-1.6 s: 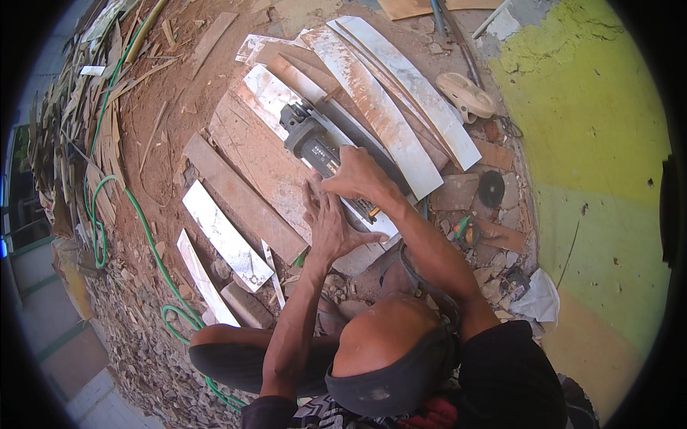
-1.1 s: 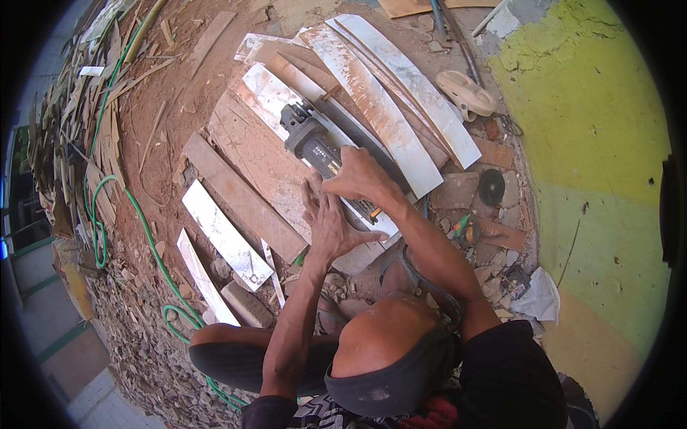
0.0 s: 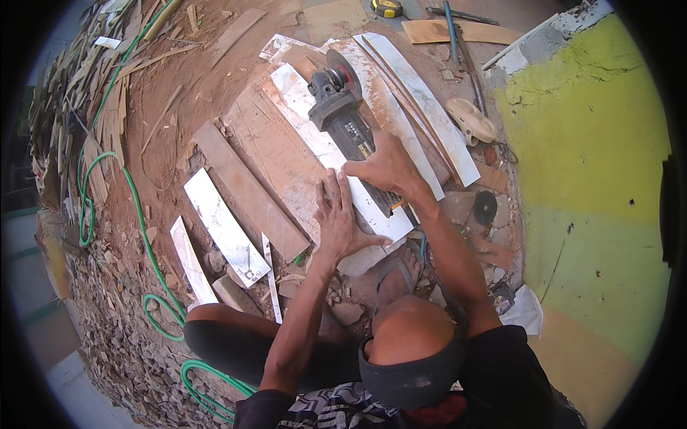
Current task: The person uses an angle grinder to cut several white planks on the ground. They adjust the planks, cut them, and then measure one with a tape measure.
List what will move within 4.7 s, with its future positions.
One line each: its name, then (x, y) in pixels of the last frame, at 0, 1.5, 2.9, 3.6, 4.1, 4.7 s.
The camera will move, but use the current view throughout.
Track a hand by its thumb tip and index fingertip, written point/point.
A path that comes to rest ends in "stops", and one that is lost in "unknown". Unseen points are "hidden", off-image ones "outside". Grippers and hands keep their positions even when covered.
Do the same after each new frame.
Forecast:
dark grey angle grinder: (350, 129) (471, 142) (324, 167) stops
long white plank: (332, 146) (330, 159) (312, 159) stops
left hand: (386, 245)/(338, 177) (363, 178)/(300, 185) (375, 256)/(340, 202) (365, 238)/(332, 176) (361, 241)/(335, 173) (361, 242)/(334, 174)
right hand: (346, 167)/(361, 153) (457, 176)/(463, 165) (332, 196)/(344, 184) stops

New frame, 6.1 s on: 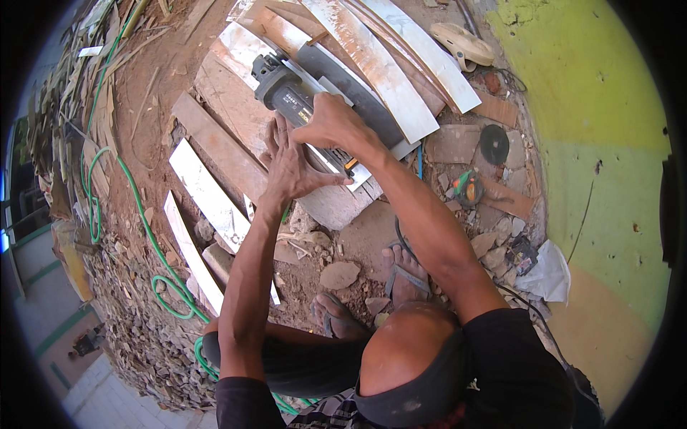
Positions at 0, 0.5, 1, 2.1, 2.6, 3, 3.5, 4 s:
dark grey angle grinder: (295, 106) (297, 105) (299, 107) (305, 113) (308, 117) (310, 118) (303, 114) (308, 117)
right hand: (304, 134)/(322, 126) (308, 135)/(325, 126) (311, 138)/(326, 127) (322, 143)/(330, 137) (323, 147)/(335, 139) (325, 148)/(335, 141) (318, 143)/(328, 135) (323, 146)/(334, 140)

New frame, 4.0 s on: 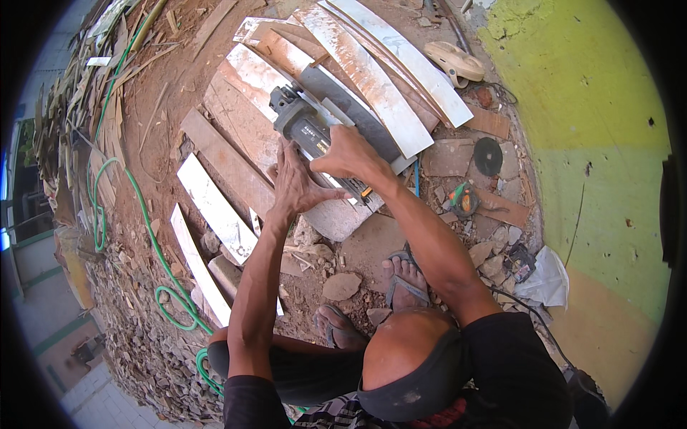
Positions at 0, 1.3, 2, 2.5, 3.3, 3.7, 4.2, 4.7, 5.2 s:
dark grey angle grinder: (311, 135) (318, 144) (323, 148) (327, 153) (332, 157) (334, 159) (336, 162) (339, 165) (343, 168)
right hand: (325, 162)/(335, 156) (336, 170)/(343, 165) (342, 175)/(349, 171) (340, 183)/(352, 176) (325, 197)/(356, 175) (322, 198)/(357, 174) (330, 195)/(360, 179) (346, 198)/(364, 182) (350, 200)/(366, 184)

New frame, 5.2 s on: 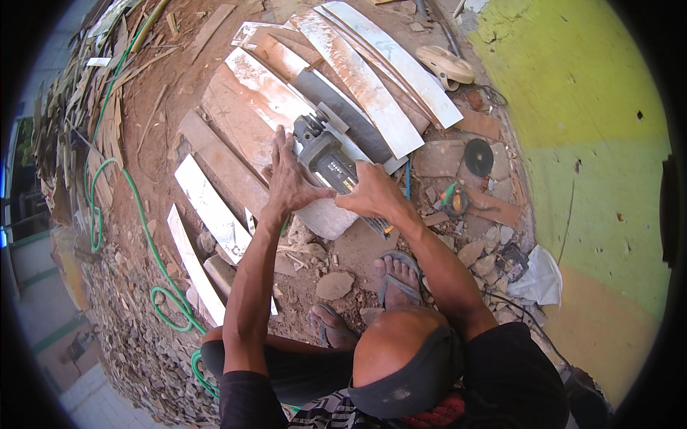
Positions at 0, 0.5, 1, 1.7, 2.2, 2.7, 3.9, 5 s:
dark grey angle grinder: (335, 168) (314, 149) (301, 136) (312, 145) (316, 147) (317, 151) (331, 167) (339, 175)
right hand: (342, 199)/(358, 185) (328, 177)/(341, 170) (314, 161)/(325, 155) (325, 170)/(336, 163) (331, 174)/(340, 169) (334, 177)/(343, 170) (340, 196)/(358, 183) (351, 206)/(361, 191)

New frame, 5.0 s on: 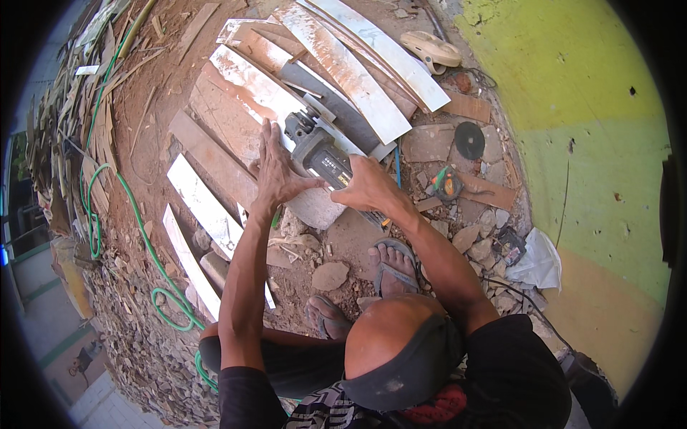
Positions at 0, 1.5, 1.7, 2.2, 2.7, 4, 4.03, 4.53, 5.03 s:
dark grey angle grinder: (328, 164) (342, 174) (345, 176) (350, 181) (355, 184) (368, 194) (368, 192) (375, 196) (380, 199)
right hand: (342, 194)/(352, 179) (354, 205)/(365, 189) (356, 206)/(368, 191) (361, 210)/(372, 194) (366, 213)/(375, 197) (377, 224)/(387, 205) (377, 223)/(387, 204) (381, 228)/(392, 209) (384, 232)/(395, 213)

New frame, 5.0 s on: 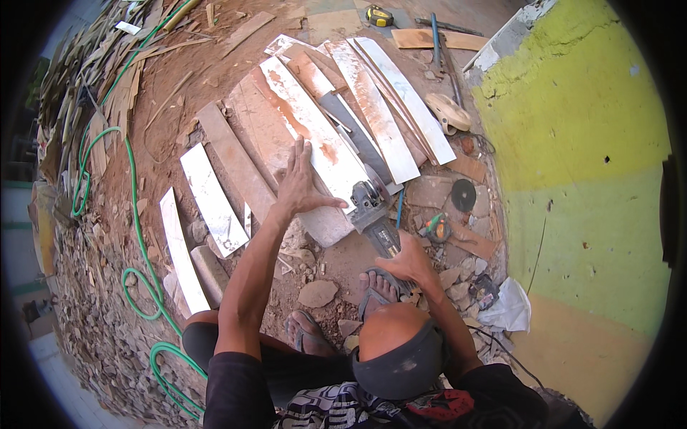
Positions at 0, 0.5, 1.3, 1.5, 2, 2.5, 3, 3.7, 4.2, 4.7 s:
dark grey angle grinder: (380, 230) (366, 202) (327, 166) (327, 168) (329, 168) (335, 174) (339, 181) (341, 185) (343, 189) (346, 192)
left hand: (344, 210)/(306, 143) (341, 209)/(301, 143) (331, 203)/(302, 143) (330, 205)/(301, 144) (332, 205)/(299, 142) (332, 207)/(297, 141) (331, 210)/(300, 141) stops
right hand: (380, 258)/(391, 244) (367, 233)/(379, 217) (329, 194)/(345, 185) (330, 195)/(345, 186) (331, 196)/(347, 187) (330, 203)/(353, 192) (343, 209)/(357, 202) (343, 212)/(357, 203) (346, 214)/(359, 208) (349, 217)/(362, 214)

